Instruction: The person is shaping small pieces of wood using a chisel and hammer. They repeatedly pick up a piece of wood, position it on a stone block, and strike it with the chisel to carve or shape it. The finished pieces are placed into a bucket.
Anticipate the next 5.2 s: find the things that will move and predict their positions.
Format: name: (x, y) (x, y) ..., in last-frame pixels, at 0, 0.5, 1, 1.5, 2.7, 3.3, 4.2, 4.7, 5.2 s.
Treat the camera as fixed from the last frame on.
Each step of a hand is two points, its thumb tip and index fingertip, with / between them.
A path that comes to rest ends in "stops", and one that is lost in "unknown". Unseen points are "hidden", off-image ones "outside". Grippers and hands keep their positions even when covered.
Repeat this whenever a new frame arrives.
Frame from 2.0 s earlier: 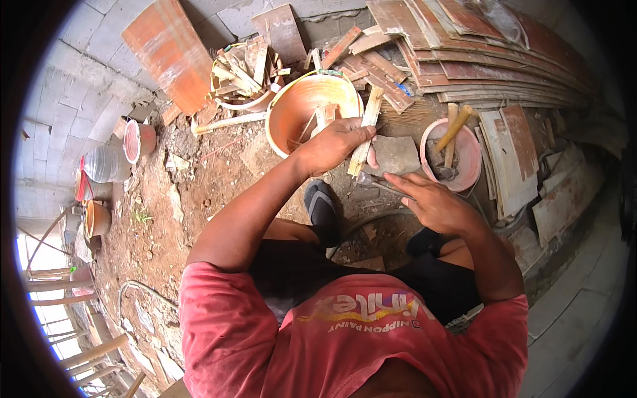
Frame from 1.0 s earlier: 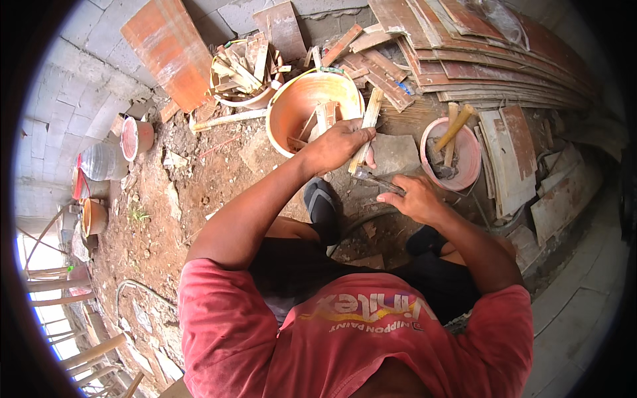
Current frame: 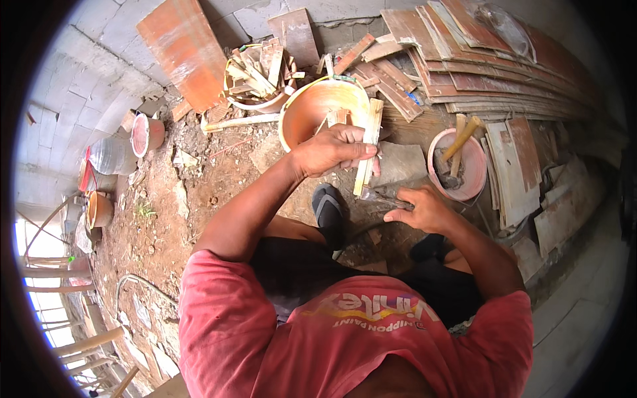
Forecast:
metal pincers with blue handles: (390, 201) (396, 194) (391, 184) (404, 162) (420, 125) (481, 138) (457, 131) (493, 145) (454, 163)
short pale wood strip: (368, 147) (366, 136) (355, 122) (348, 112) (375, 116) (360, 120) (406, 147) (350, 145) (251, 74)
left hand: (373, 151)/(378, 158) (360, 130)/(381, 136) (363, 119)/(369, 121) (356, 108)/(363, 110) (385, 116)/(380, 119) (366, 131)/(368, 133) (403, 159)/(398, 163) (345, 153)/(337, 156) (253, 76)/(247, 80)
right hand: (387, 219)/(408, 207) (385, 216)/(404, 207) (393, 200)/(386, 185) (396, 186)/(394, 165) (407, 146)/(410, 151) (478, 148)/(481, 151) (444, 142)/(445, 154) (491, 152)/(495, 152) (460, 172)/(463, 174)

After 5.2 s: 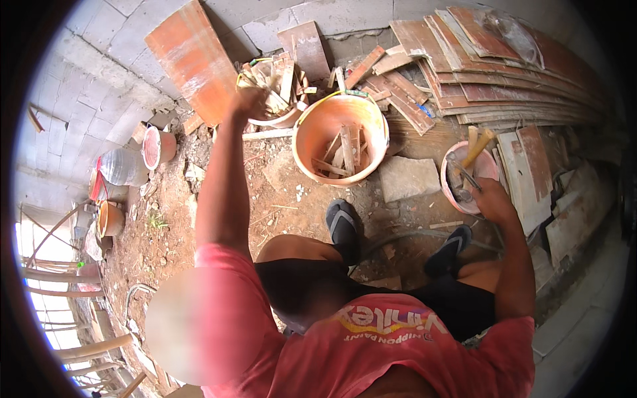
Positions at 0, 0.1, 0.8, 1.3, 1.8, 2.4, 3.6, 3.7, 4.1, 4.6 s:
metal pincers with blue handles: (469, 179) (466, 179) (458, 200) (460, 197) (452, 187) (442, 183) (453, 174) stops
short pale wood strip: (265, 90) (254, 70) (278, 160) stops
grooved pale wood strip: hidden hidden (343, 154) (337, 132) (315, 109) (381, 148) (413, 163) stops
left hand: (267, 93)/(261, 97) (257, 67)/(250, 68) (342, 176)/(341, 173) (345, 122)/(344, 120) (327, 95)/(326, 100) (392, 146)/(387, 154) (422, 167)/(419, 172) (422, 167)/(421, 168) (424, 170)/(423, 166) (422, 168)/(422, 160)
right hand: (474, 188)/(477, 190) (471, 191)/(475, 194) (467, 211)/(468, 207) (469, 211)/(470, 209) (458, 201)/(459, 203) (452, 199)/(445, 180) (458, 194)/(461, 161) stops

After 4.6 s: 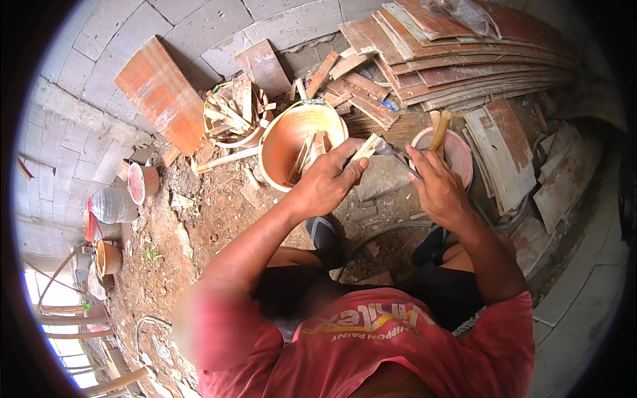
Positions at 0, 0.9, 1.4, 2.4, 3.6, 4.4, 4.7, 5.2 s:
metal pincers with blue handles: (404, 161) (404, 154) (385, 135) (418, 131) (400, 156) (413, 149) (457, 147) (426, 192)
grooved pale wood strip: (358, 157) (366, 152) (357, 131) (358, 155) (352, 133) (265, 115) (241, 143) (248, 189)
left hand: (364, 161)/(367, 154) (370, 157)/(366, 154) (362, 132)/(358, 134) (369, 140)/(374, 143) (353, 108)/(359, 112) (260, 100)/(265, 103) (231, 130)/(234, 130) (234, 173)/(237, 178)
right hand: (416, 179)/(411, 148) (398, 163)/(412, 161) (388, 143)/(402, 147) (400, 135)/(395, 141) (385, 167)/(375, 169) (402, 165)/(404, 165) (451, 159)/(454, 156) (422, 197)/(430, 196)

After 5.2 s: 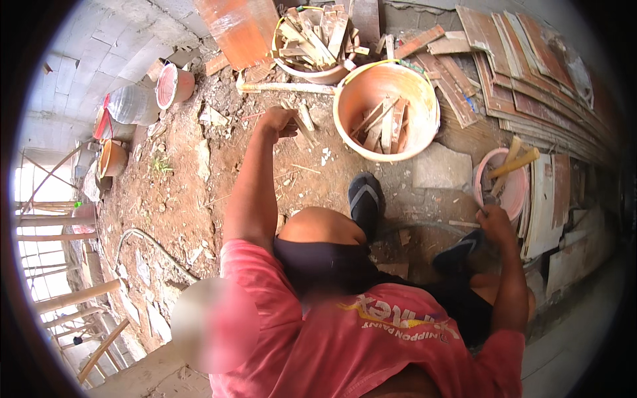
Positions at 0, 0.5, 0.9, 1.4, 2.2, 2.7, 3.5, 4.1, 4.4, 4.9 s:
metal pincers with blue handles: (484, 209) (464, 200) (456, 207) (449, 215) (492, 197) (498, 213) (492, 225) (495, 214) (496, 205) (499, 207)
grooved pale wood strip: (302, 127) (309, 30) stops
thin splintered wood strip: hidden hidden hidden (380, 110) (462, 108) (474, 164) (457, 191) (472, 175) (477, 168) (465, 146)
left hand: (296, 105)/(297, 112) (282, 46)/(285, 50) (375, 115)/(370, 115) (368, 126)/(373, 125) (457, 121)/(447, 128) (471, 174)/(474, 159) (447, 201)/(460, 186) (465, 188)/(472, 175) (473, 185)/(476, 174) (468, 156)/(467, 165)
right hand: (480, 212)/(485, 215) (468, 213)/(474, 214) (460, 217)/(464, 218) (457, 226)/(461, 229) (492, 204)/(478, 196) (495, 227)/(481, 226) (489, 239)/(474, 237) (488, 221)/(473, 229) (486, 207)/(476, 223) (496, 211)/(484, 208)

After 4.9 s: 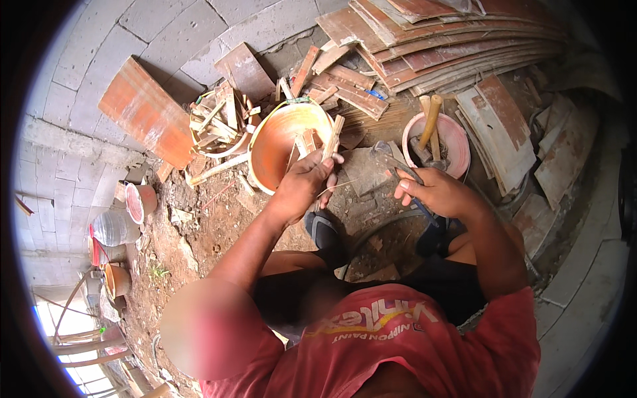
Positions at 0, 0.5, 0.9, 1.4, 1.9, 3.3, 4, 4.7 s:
metal pincers with blue handles: (406, 177) (395, 162) (394, 163) (391, 165) (390, 167) (398, 162) (389, 175) (387, 166)
thin splintered wood strip: (328, 151) (350, 161) (350, 164) (352, 165) (351, 165) (355, 163) (347, 183) (343, 170)
left hand: (333, 159)/(344, 164) (347, 172)/(358, 181) (346, 175)/(358, 183) (348, 175)/(359, 185) (347, 175)/(357, 185) (349, 170)/(360, 185) (340, 180)/(356, 203) (340, 175)/(341, 191)
right hand: (401, 183)/(395, 186) (397, 177)/(393, 148) (396, 181)/(394, 148) (396, 181)/(392, 152) (394, 181)/(391, 155) (382, 172)/(403, 167) (373, 184)/(392, 186) (391, 172)/(389, 163)

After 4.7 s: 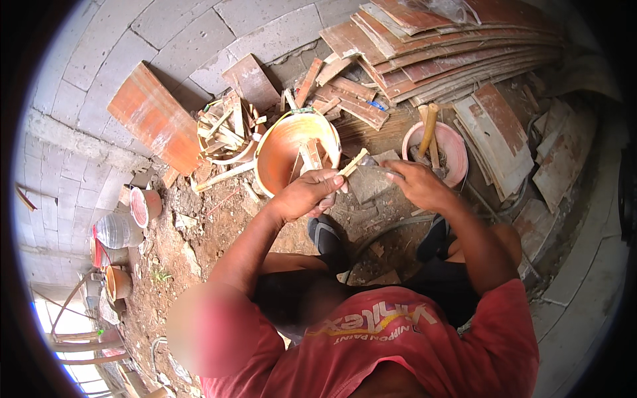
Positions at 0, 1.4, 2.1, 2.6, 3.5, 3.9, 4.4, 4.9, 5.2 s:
metal pincers with blue handles: (386, 170) (395, 171) (394, 179) (394, 181) (420, 185) (412, 189) (391, 193) (389, 200) (391, 211)
thin splintered wood strip: (344, 173) (342, 161) (337, 165) (356, 186) (391, 159) (378, 158) (339, 181) (347, 182) (345, 202)
left hand: (342, 178)/(343, 194) (345, 168)/(343, 173) (333, 155)/(339, 151) (350, 186)/(352, 155) (386, 186)/(385, 176) (371, 178)/(376, 169) (342, 172)/(346, 196) (351, 180)/(354, 199) (352, 205)/(346, 214)
right hand: (390, 175)/(388, 168) (377, 184)/(381, 193) (383, 183)/(376, 187) (385, 194)/(390, 198) (412, 162)/(410, 159) (403, 164)/(398, 167) (392, 204)/(379, 197) (389, 211)/(380, 213) (390, 225)/(395, 234)

